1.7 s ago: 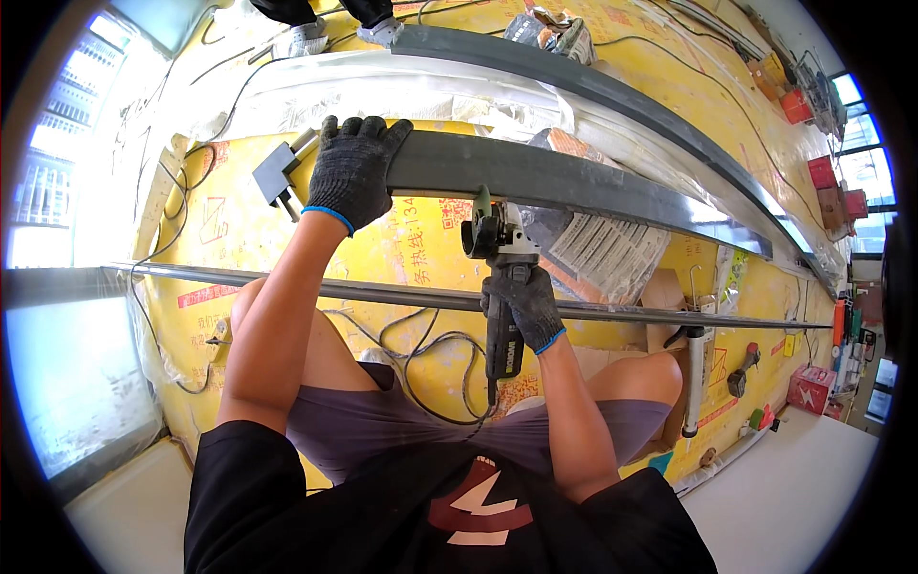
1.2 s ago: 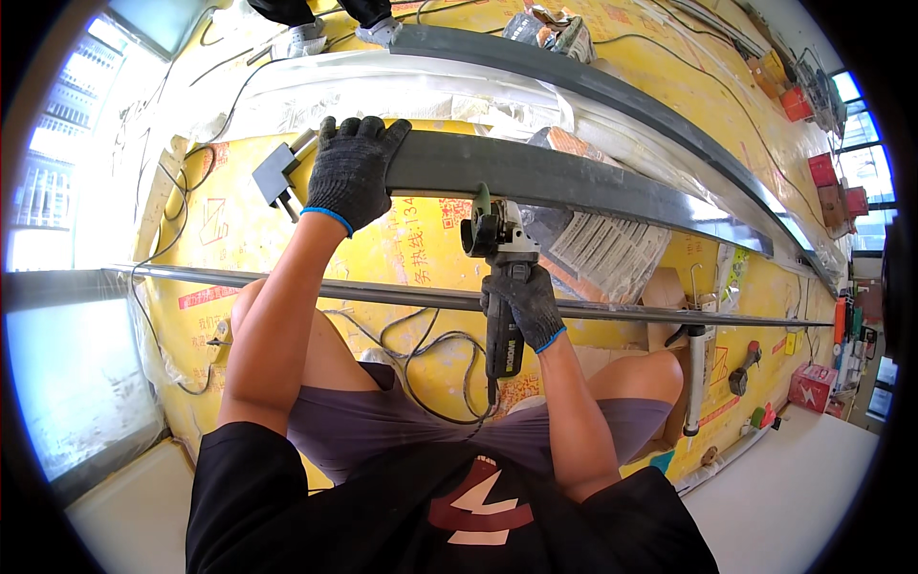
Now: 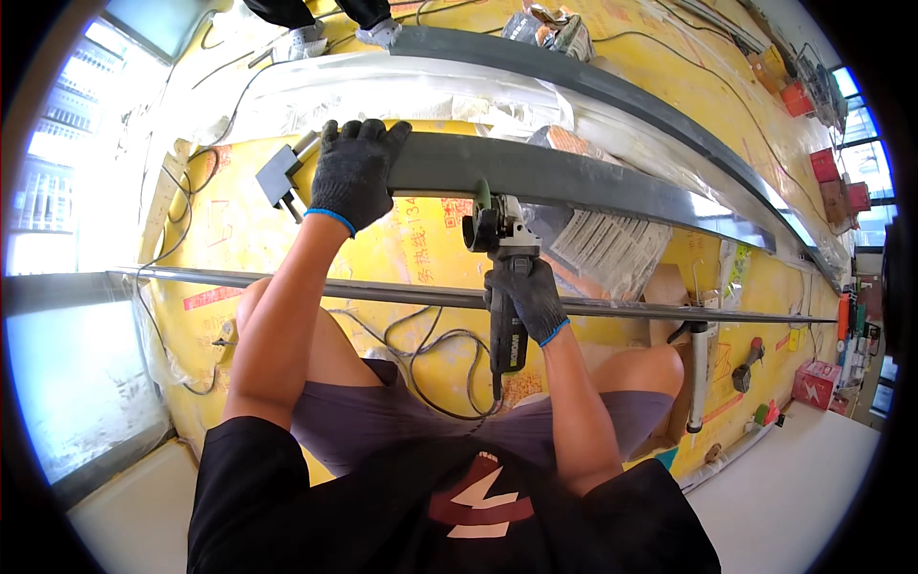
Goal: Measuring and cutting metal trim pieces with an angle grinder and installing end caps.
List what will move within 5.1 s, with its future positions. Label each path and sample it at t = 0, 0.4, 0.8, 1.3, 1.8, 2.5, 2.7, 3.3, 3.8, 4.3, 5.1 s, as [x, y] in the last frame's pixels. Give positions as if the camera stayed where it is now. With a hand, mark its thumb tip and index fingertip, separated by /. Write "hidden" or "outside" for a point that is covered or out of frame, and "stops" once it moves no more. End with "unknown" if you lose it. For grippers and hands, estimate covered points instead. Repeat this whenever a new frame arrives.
angle grinder with green disc: [509, 270] [509, 269] [507, 270] [537, 287] [526, 287] [520, 287] [519, 286] [515, 284] [514, 281] stops
left hand: [382, 186]/[403, 126] [384, 189]/[405, 127] [385, 186]/[405, 127] [402, 192]/[417, 124] [402, 188]/[420, 128] unknown
right hand: [490, 276]/[492, 263] [489, 274]/[490, 263] [489, 276]/[490, 266] [520, 291]/[522, 272] [507, 291]/[508, 277] [500, 290]/[503, 275] [499, 288]/[502, 277] [497, 286]/[500, 272] [496, 284]/[498, 269] [495, 281]/[498, 264] [492, 278]/[493, 272]

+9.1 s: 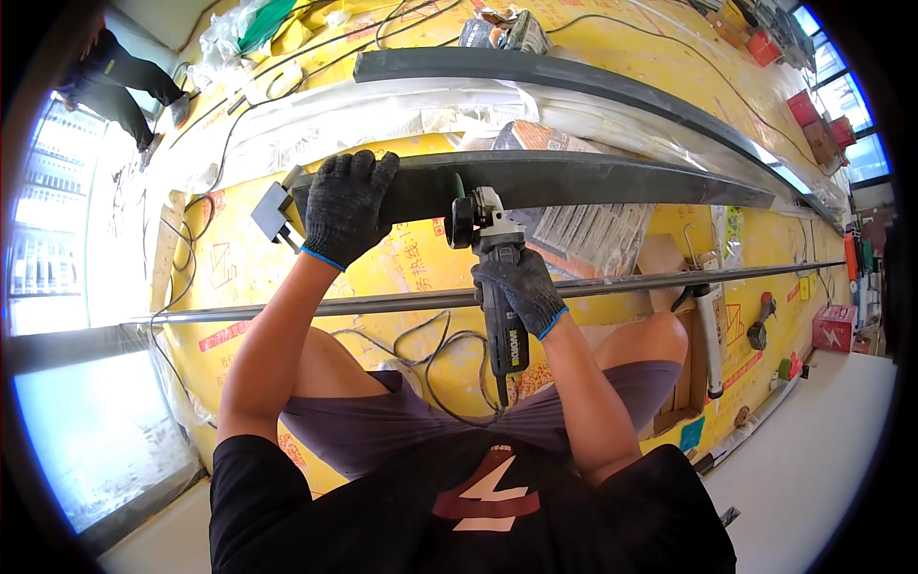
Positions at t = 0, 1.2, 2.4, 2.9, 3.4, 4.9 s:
angle grinder with green disc: [498, 265] [499, 267] [539, 288] [546, 290] [561, 304] [551, 295]
left hand: [385, 216]/[392, 160] [386, 216]/[392, 163] [383, 225]/[387, 159] [378, 209]/[416, 129] [393, 227]/[447, 154] [421, 218]/[390, 172]
right hand: [478, 269]/[480, 264] [477, 270]/[479, 262] [525, 295]/[523, 276] [530, 299]/[529, 280] [547, 322]/[549, 295] [532, 306]/[535, 285]

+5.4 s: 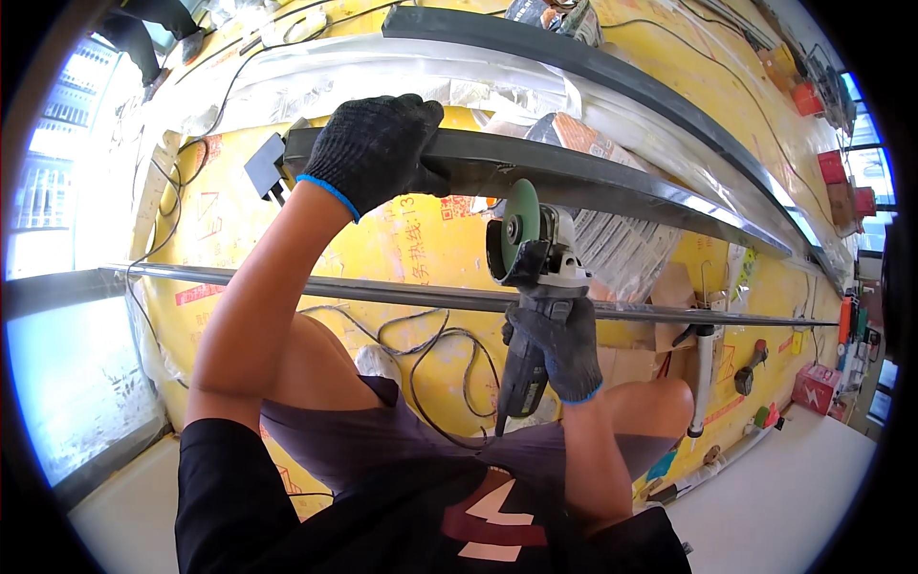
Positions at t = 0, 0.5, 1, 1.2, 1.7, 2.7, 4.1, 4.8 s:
angle grinder with green disc: [539, 301] [528, 290] [526, 285] [526, 285] [526, 281] [531, 275] [530, 291] [528, 292]
long dark gray metal trim: [554, 174] [552, 174] [554, 171] [555, 171] [562, 175] [574, 182] stops
left hand: [436, 177]/[421, 128] [435, 175]/[423, 128] [433, 173]/[421, 128] [433, 175]/[421, 127] [433, 176]/[419, 128] [438, 176]/[423, 136] [439, 189]/[434, 144] [437, 187]/[435, 145]
right hand: [517, 314]/[521, 291] [511, 293]/[512, 278] [505, 292]/[509, 268] [505, 291]/[508, 265] [507, 285]/[514, 268] [510, 281]/[517, 262] [510, 296]/[514, 270] [513, 291]/[512, 266]

